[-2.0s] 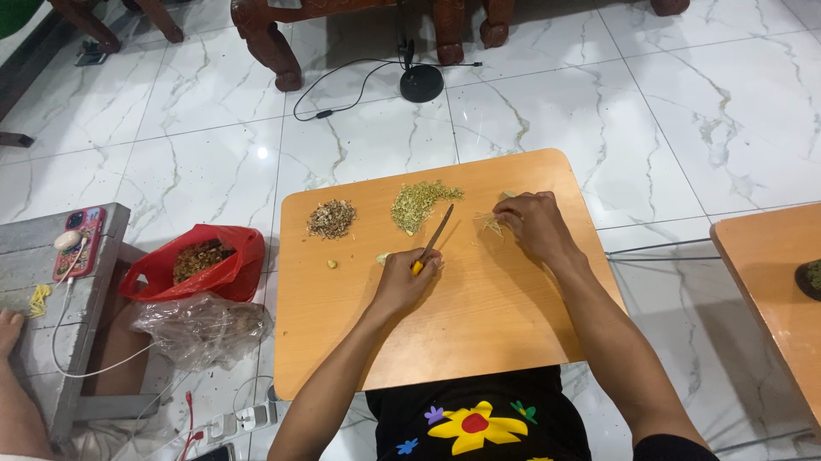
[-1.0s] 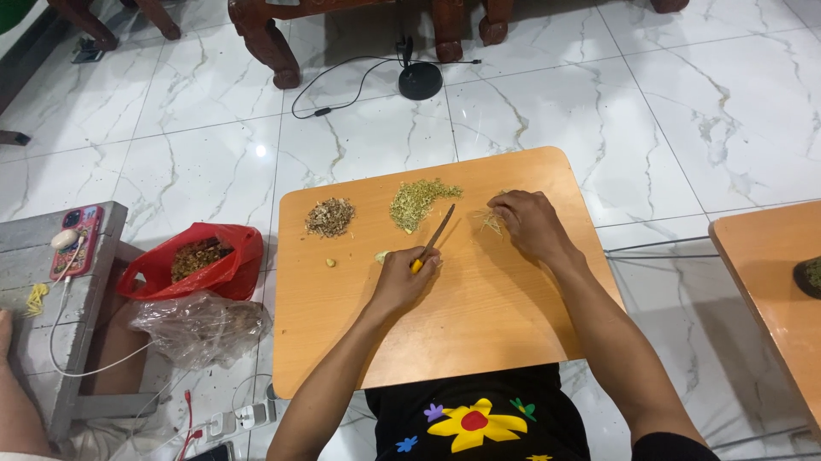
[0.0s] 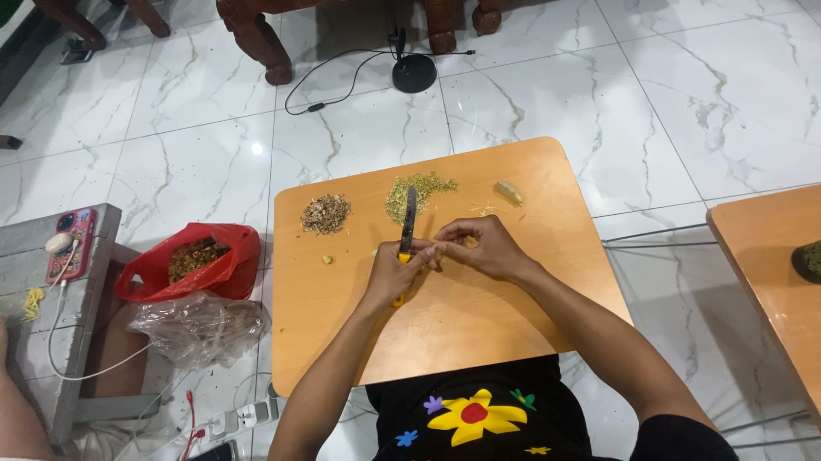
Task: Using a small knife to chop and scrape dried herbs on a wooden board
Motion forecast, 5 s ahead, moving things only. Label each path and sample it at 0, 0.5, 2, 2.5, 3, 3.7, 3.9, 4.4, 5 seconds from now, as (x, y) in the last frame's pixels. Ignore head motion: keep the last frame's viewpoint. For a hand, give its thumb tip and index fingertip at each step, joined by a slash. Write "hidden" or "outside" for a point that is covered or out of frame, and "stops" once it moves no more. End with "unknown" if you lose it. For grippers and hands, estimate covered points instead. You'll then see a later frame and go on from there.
small knife with yellow handle: (407, 233) (408, 232) (436, 243) (438, 243) (440, 241) stops
bunch of thin pale herb slivers: (435, 248) (437, 248) (449, 237) stops
left hand: (437, 251)/(439, 248) (432, 254)/(433, 252) (429, 269)/(436, 245) stops
right hand: (440, 249)/(437, 239) (444, 249)/(442, 248) (448, 242)/(453, 239) (447, 242)/(454, 240) (448, 241)/(453, 238) (450, 246)/(456, 248) (451, 251)/(465, 255) (455, 253)/(466, 263) (456, 255)/(454, 257)

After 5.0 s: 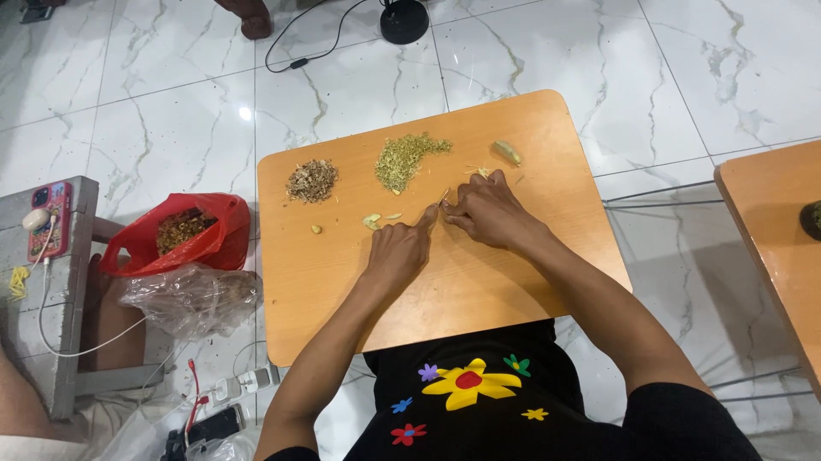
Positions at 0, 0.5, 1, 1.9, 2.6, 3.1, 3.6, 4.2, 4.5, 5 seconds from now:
right hand: (450, 221)/(448, 223) (452, 222)/(459, 229) (453, 220)/(453, 224) (456, 220)/(460, 226) (456, 218)/(453, 222) (456, 222)/(458, 226) stops

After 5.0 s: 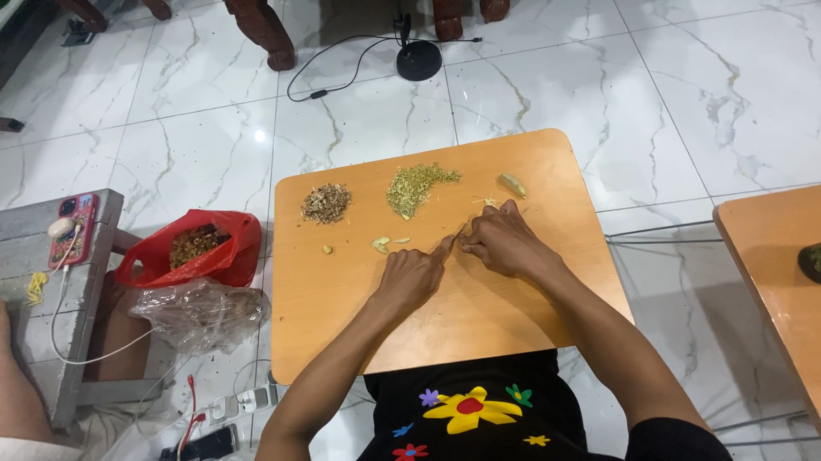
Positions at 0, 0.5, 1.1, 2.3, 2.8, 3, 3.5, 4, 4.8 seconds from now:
small knife with yellow handle: (457, 234) (453, 233) (456, 233) (419, 213) (422, 222) (418, 219) (424, 223) (403, 220) (442, 226)
left hand: (437, 264)/(450, 247) (436, 263)/(447, 243) (439, 262)/(451, 244) (405, 239)/(417, 219) (406, 238)/(423, 224) (404, 239)/(420, 221) (414, 243)/(422, 236) (403, 237)/(408, 216) (431, 254)/(439, 239)
right hand: (467, 248)/(469, 257) (466, 250)/(467, 256) (473, 249)/(476, 260) (459, 226)/(450, 217) (446, 223)/(428, 199) (455, 215)/(438, 183) (455, 217)/(445, 209) (449, 233)/(444, 229) (463, 225)/(456, 224)

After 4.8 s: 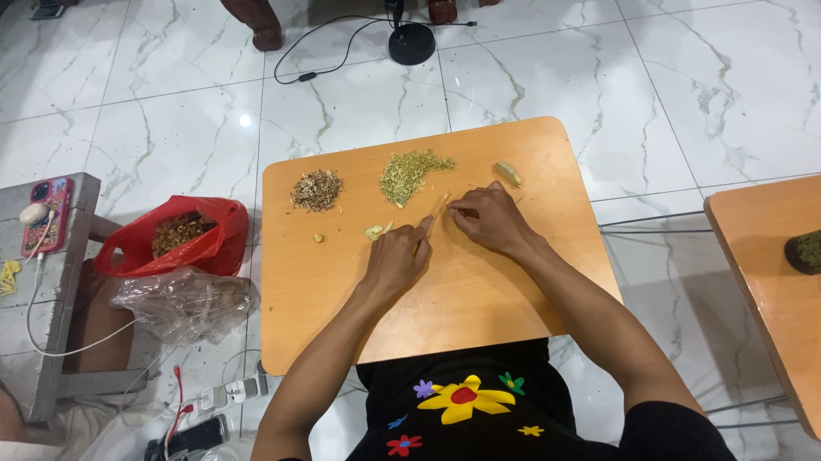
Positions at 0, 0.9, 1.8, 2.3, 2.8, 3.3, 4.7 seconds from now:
small knife with yellow handle: (434, 214) (431, 217) (437, 218) (440, 219) (443, 220) (433, 219) (409, 196)
left hand: (422, 243)/(431, 227) (418, 243)/(424, 240) (422, 246)/(423, 253) (427, 245)/(424, 254) (429, 244)/(429, 247) (423, 236)/(430, 222) (390, 230)/(401, 209)
right hand: (455, 213)/(449, 211) (444, 227)/(457, 230) (451, 235)/(464, 241) (452, 236)/(472, 244) (456, 234)/(482, 248) (456, 223)/(456, 224) (482, 183)/(477, 176)

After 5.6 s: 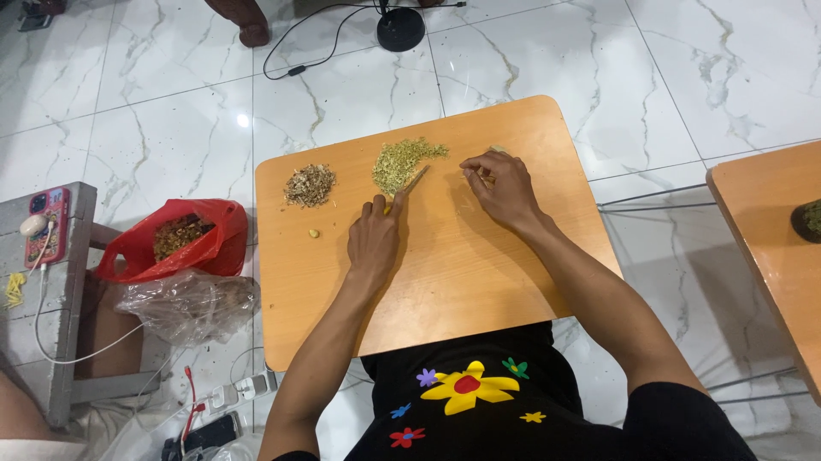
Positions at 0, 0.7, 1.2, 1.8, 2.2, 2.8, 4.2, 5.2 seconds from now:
small knife with yellow handle: (407, 190) (407, 190) (405, 189) (377, 178) (366, 182) (372, 180) (379, 173) (385, 178)
left hand: (387, 220)/(401, 195) (386, 221)/(401, 197) (385, 221)/(398, 198) (368, 214)/(370, 186) (361, 212)/(361, 190) (368, 203)/(367, 182) (375, 209)/(375, 182) (377, 216)/(379, 184)

